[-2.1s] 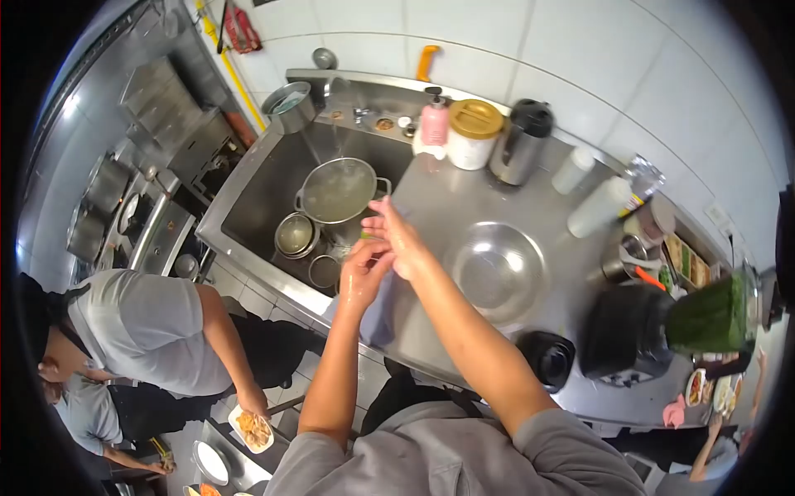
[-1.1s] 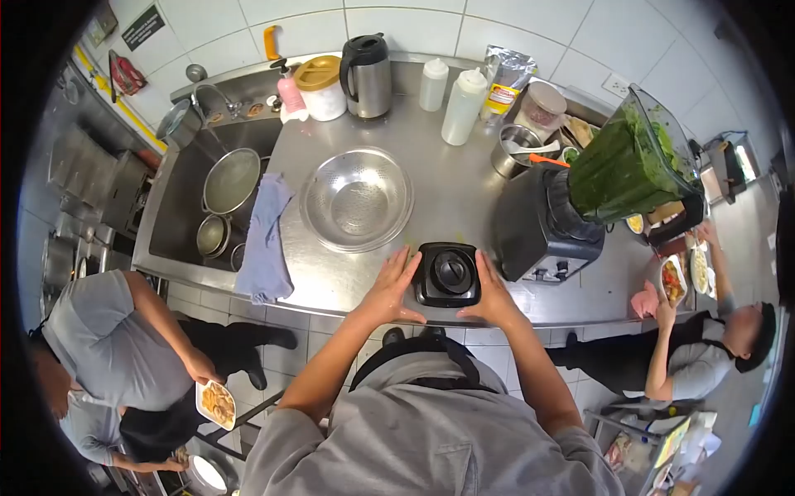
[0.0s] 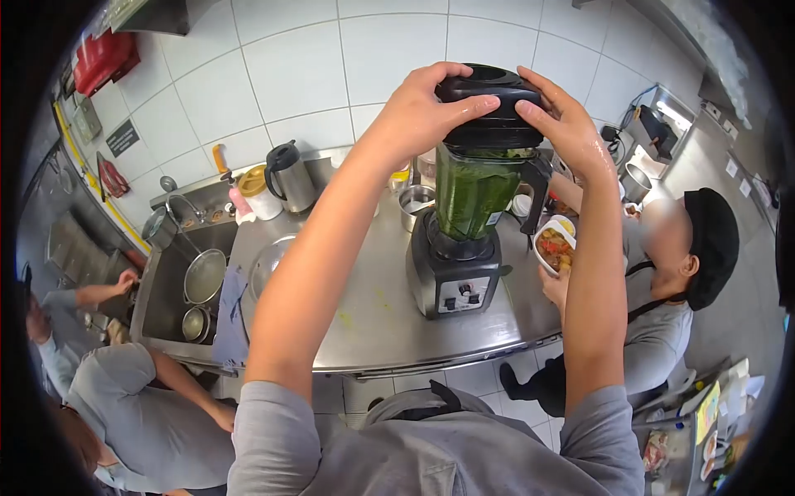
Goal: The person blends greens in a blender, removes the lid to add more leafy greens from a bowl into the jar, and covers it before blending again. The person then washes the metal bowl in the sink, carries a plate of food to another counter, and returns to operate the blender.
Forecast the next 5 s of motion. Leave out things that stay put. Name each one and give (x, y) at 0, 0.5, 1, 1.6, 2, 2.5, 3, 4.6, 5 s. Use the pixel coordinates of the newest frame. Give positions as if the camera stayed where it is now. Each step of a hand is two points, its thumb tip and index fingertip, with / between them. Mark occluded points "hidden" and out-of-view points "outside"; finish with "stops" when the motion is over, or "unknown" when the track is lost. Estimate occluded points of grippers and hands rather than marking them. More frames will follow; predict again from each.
black blender lid: (489, 102) (476, 111) (475, 113) (459, 107) (462, 111) (460, 116) (447, 113) (481, 112) (481, 112)
white square dish of fried food: (188, 437) (188, 437) (188, 437) (188, 437) (188, 437) (188, 437) (188, 437) hidden (534, 319)
left hand: (496, 104)/(471, 79) (500, 123)/(473, 91) (501, 130)/(473, 98) (498, 125)/(475, 97) (503, 139)/(479, 103) (510, 133)/(486, 93) (503, 132)/(472, 92) unknown
right hand: (517, 103)/(519, 74) (515, 126)/(519, 93) (520, 129)/(528, 97) (518, 134)/(527, 101) (522, 151)/(533, 102) (538, 175)/(559, 135) (518, 310)/(517, 295) unknown

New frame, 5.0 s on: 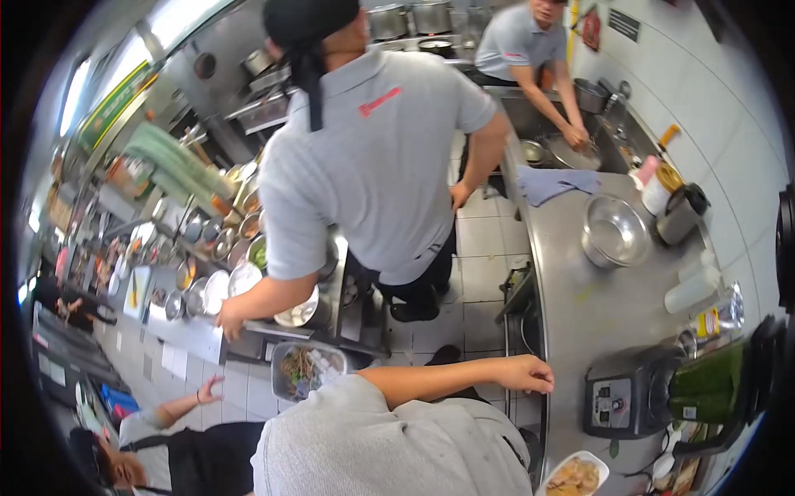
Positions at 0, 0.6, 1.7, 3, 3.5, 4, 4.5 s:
white square dish of fried food: (574, 477) (467, 381) outside (141, 384) (136, 302) (155, 269) (153, 256)
left hand: (544, 390)/(544, 389) (417, 402)/(429, 368) outside (144, 397)/(143, 392) (134, 312)/(136, 308) (150, 274)/(154, 273) (150, 266)/(151, 265)
right hand: (572, 495)/(584, 482) (492, 398)/(506, 380) outside/(353, 492) (251, 417)/(254, 419) (214, 384)/(217, 386) (187, 398)/(193, 399) (192, 426)/(197, 426)

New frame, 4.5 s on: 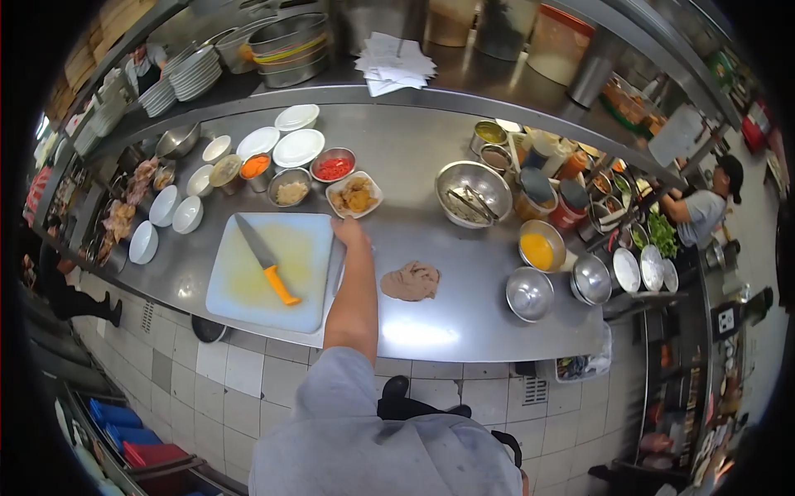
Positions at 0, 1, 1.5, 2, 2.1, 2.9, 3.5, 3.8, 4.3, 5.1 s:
left hand: (346, 214)/(334, 213) (693, 426)/(694, 429) unknown
right hand: (501, 472)/(506, 466) (617, 456)/(614, 451) (619, 474)/(614, 475) (683, 408)/(680, 412) (711, 377)/(708, 379) (729, 327)/(725, 327) stops

